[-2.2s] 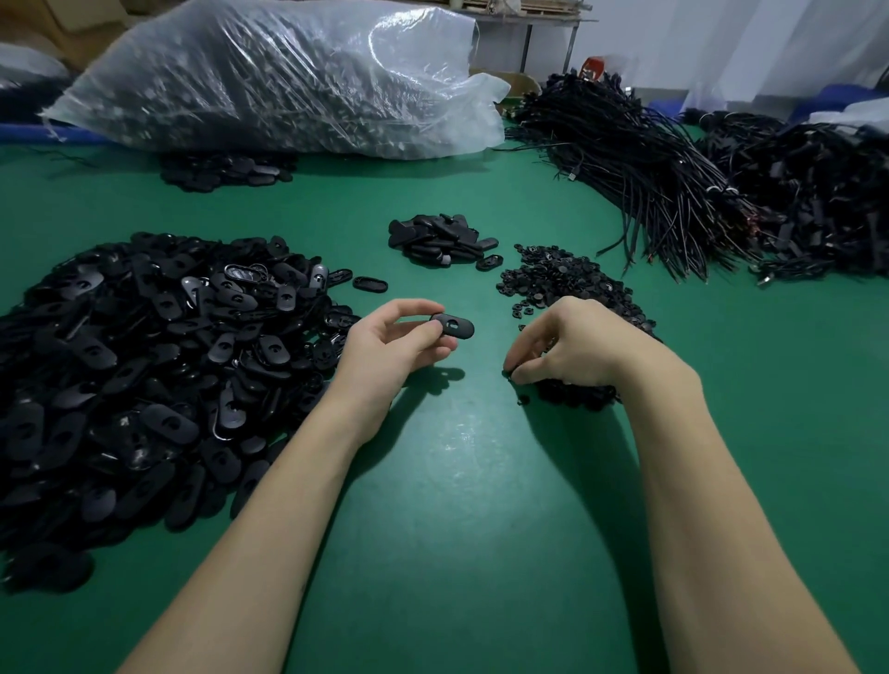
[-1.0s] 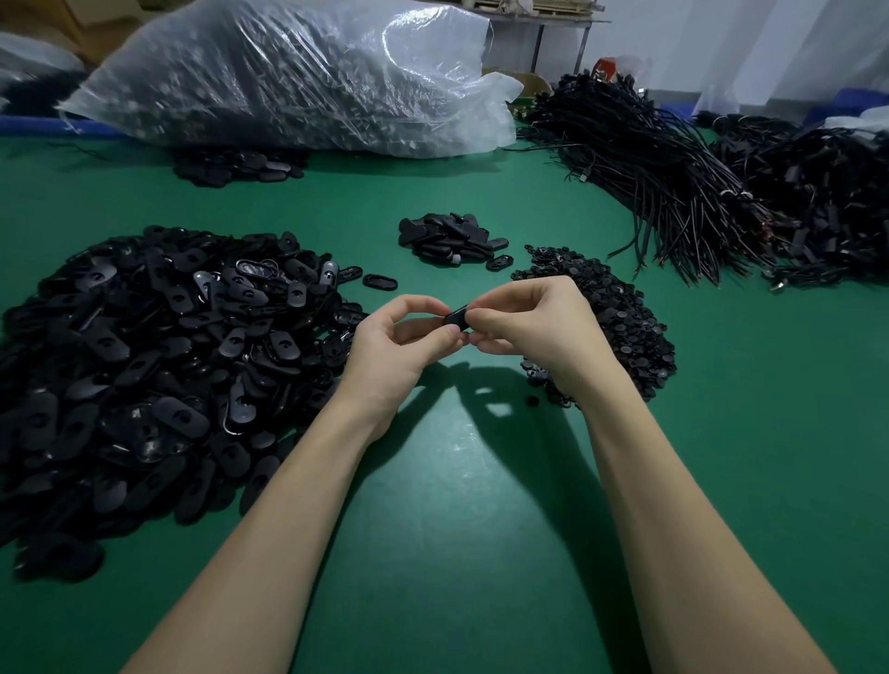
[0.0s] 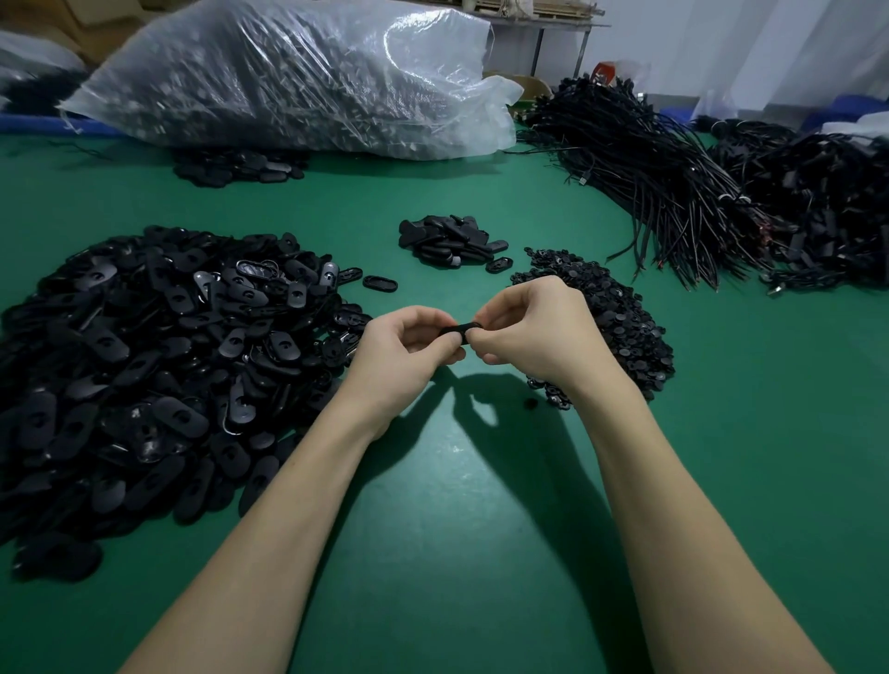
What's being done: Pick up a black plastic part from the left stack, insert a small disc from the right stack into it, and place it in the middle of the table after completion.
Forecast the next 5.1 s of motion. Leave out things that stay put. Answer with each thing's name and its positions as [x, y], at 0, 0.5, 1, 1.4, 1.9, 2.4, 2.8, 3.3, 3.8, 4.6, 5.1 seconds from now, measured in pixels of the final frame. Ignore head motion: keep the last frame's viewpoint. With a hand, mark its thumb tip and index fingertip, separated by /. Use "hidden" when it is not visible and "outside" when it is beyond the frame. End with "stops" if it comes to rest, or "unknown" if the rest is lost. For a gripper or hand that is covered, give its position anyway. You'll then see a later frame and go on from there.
black oval plastic part: [461, 329] [458, 325] [457, 327] [451, 276] [454, 260] [457, 244] [459, 232] stops
black oval plastic part: hidden hidden hidden hidden hidden hidden hidden [447, 318] [459, 333] [451, 323] [450, 310]
small black disc: hidden hidden hidden hidden hidden hidden hidden hidden hidden [519, 364] [478, 316]
left hand: [455, 339]/[455, 331] [454, 335]/[453, 325] [454, 335]/[453, 327] [433, 307]/[427, 303] [443, 319]/[445, 319] [461, 334]/[463, 335] [457, 334]/[460, 345] [423, 301]/[426, 309] [447, 334]/[449, 308] [453, 342]/[437, 324] [451, 322]/[441, 312]
right hand: [473, 334]/[477, 333] [471, 334]/[477, 333] [467, 337]/[474, 332] [454, 277]/[455, 264] [451, 218]/[455, 212] [399, 282]/[398, 287] [362, 319]/[370, 313] [459, 317]/[450, 309] [502, 323]/[485, 315] [524, 361]/[519, 360] [483, 320]/[479, 318]

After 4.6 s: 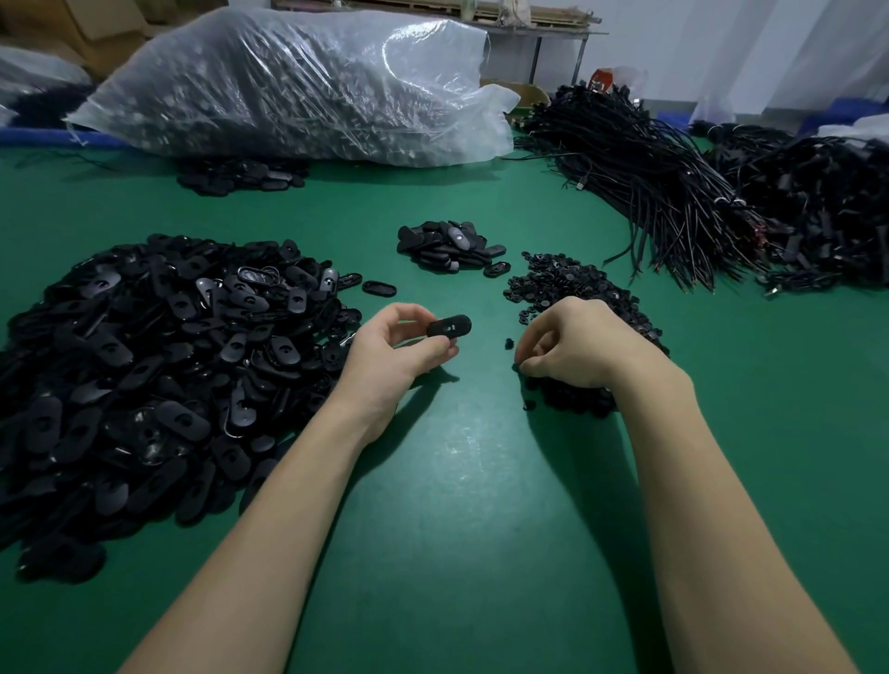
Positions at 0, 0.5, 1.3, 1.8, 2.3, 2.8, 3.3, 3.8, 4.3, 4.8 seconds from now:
small black disc: [517, 367] [475, 319] [467, 317] hidden hidden hidden hidden hidden hidden hidden
left hand: [451, 345]/[435, 328] [449, 325]/[439, 315] [452, 324]/[451, 314] [447, 330]/[441, 321] [452, 329]/[440, 314] [452, 339]/[452, 328] [449, 343]/[449, 333] [440, 325]/[436, 312] [431, 317]/[431, 311] [444, 323]/[451, 330]
right hand: [522, 364]/[517, 363] [480, 323]/[476, 321] [477, 320]/[474, 317] [462, 320]/[473, 312] [461, 327]/[459, 316] [464, 338]/[457, 326] [465, 339]/[458, 331] [457, 325]/[449, 316] [455, 263]/[452, 257] [444, 270]/[437, 271]

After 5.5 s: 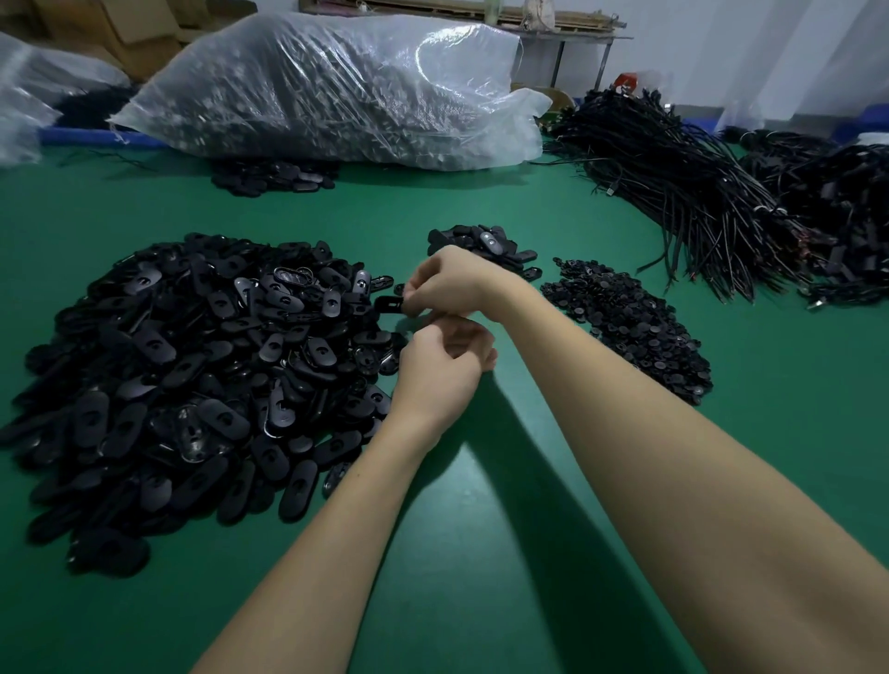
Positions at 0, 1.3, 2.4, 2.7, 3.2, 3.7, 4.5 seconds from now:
black oval plastic part: [392, 304] [487, 332] [491, 321] [494, 326] [490, 326] [485, 335] [488, 343]
small black disc: hidden [530, 328] [506, 309] [500, 316] hidden hidden hidden
left hand: [481, 336]/[490, 341] [472, 322]/[471, 323] [469, 314]/[467, 317] [474, 317]/[474, 321] [476, 320]/[472, 326] [485, 343]/[484, 328] [487, 351]/[490, 335]
right hand: [406, 305]/[407, 305] [531, 328]/[538, 327] [515, 306]/[508, 304] [504, 315]/[507, 314] [498, 319]/[508, 318] [500, 339]/[498, 331] [499, 350]/[506, 344]

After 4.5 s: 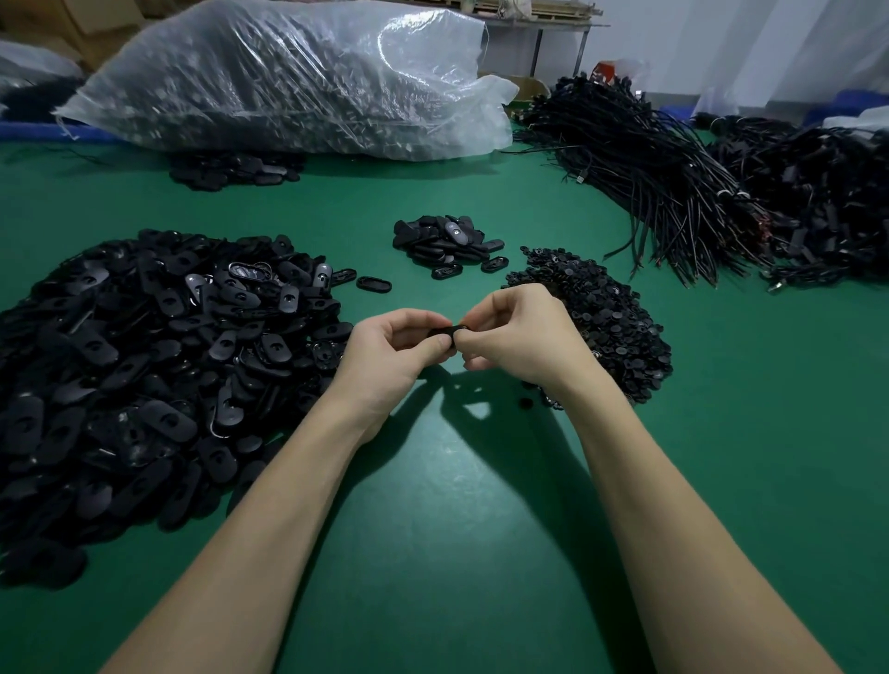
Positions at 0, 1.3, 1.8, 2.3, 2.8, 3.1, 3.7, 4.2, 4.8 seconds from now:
black oval plastic part: [447, 333] [447, 239] hidden hidden hidden hidden hidden hidden hidden
black oval plastic part: hidden hidden hidden hidden hidden [343, 325] [448, 328] [446, 321] [452, 318]
small black disc: hidden hidden hidden hidden hidden hidden hidden [524, 364] [495, 324]
left hand: [447, 343]/[449, 326] [419, 308]/[419, 306] [422, 310]/[425, 309] [427, 323]/[436, 322] [426, 327]/[444, 322] [437, 325]/[447, 320] [443, 329]/[447, 320] [437, 338]/[441, 310] [446, 333]/[449, 308]
right hand: [458, 340]/[466, 334] [436, 236]/[449, 227] [446, 226]/[447, 218] [412, 297]/[420, 320] [329, 330]/[350, 312] [348, 319]/[361, 315] [466, 318]/[465, 318] [524, 364]/[523, 360] [498, 323]/[494, 325]

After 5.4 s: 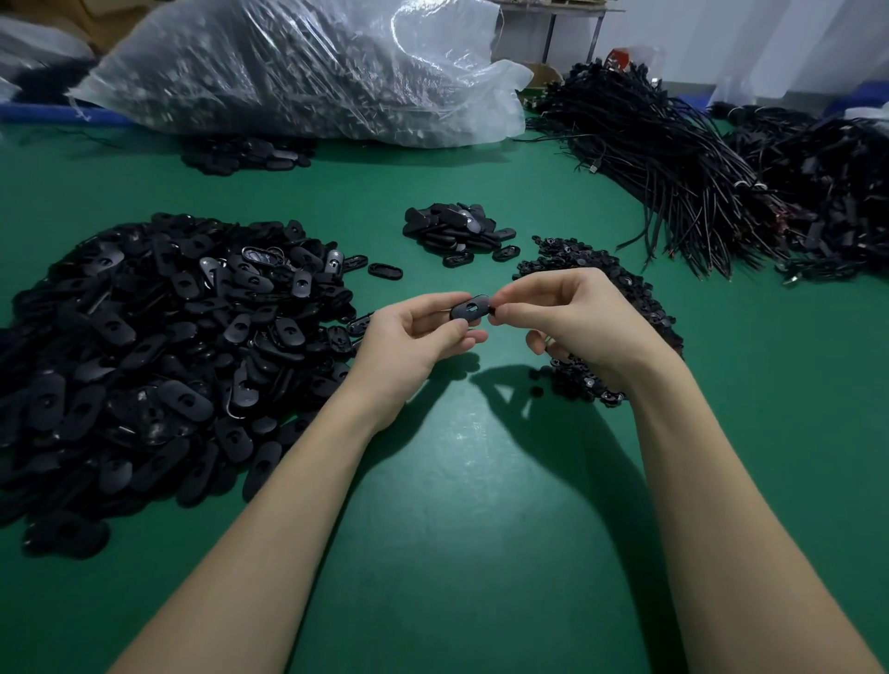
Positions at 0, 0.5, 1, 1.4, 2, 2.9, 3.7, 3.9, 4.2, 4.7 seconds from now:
right hand: [498, 310]/[494, 306] [495, 310]/[491, 307] [487, 306]/[486, 309] [482, 307]/[488, 307] [479, 307]/[483, 300] [497, 293]/[488, 299] [483, 307]/[478, 303] [477, 309]/[488, 294] [476, 328]/[481, 313] [483, 330]/[484, 321]

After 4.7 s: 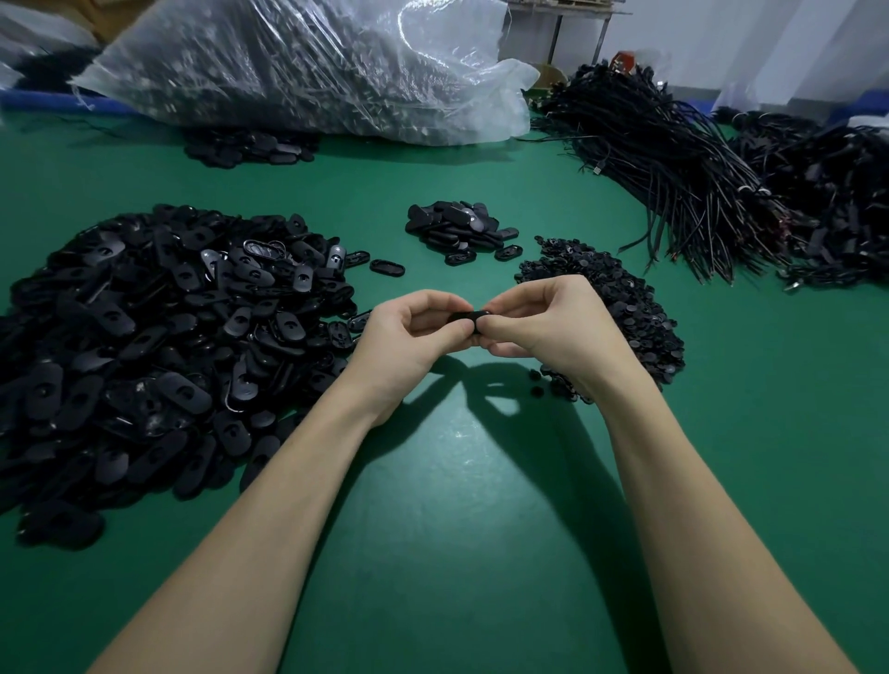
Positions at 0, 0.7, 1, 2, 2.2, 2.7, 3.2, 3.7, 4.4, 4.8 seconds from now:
black oval plastic part: hidden hidden hidden hidden hidden [374, 308] [483, 299] [473, 310] stops
small black disc: hidden hidden hidden hidden hidden hidden hidden [534, 374] [488, 305] [488, 303]
left hand: [467, 328]/[471, 313] [464, 323]/[464, 313] [447, 300]/[443, 287] [447, 297]/[448, 298] [462, 317]/[469, 319] [471, 324]/[476, 330] [465, 292]/[450, 302] [458, 319]/[459, 308] [461, 321]/[462, 304] [465, 323]/[466, 305]
right hand: [484, 329]/[486, 320] [484, 325]/[480, 315] [474, 311]/[467, 297] [450, 269]/[451, 274] [419, 285]/[417, 294] [380, 307]/[379, 301] [477, 305]/[470, 298] [528, 371]/[537, 363] [494, 306]/[495, 305] [495, 300]/[494, 299]

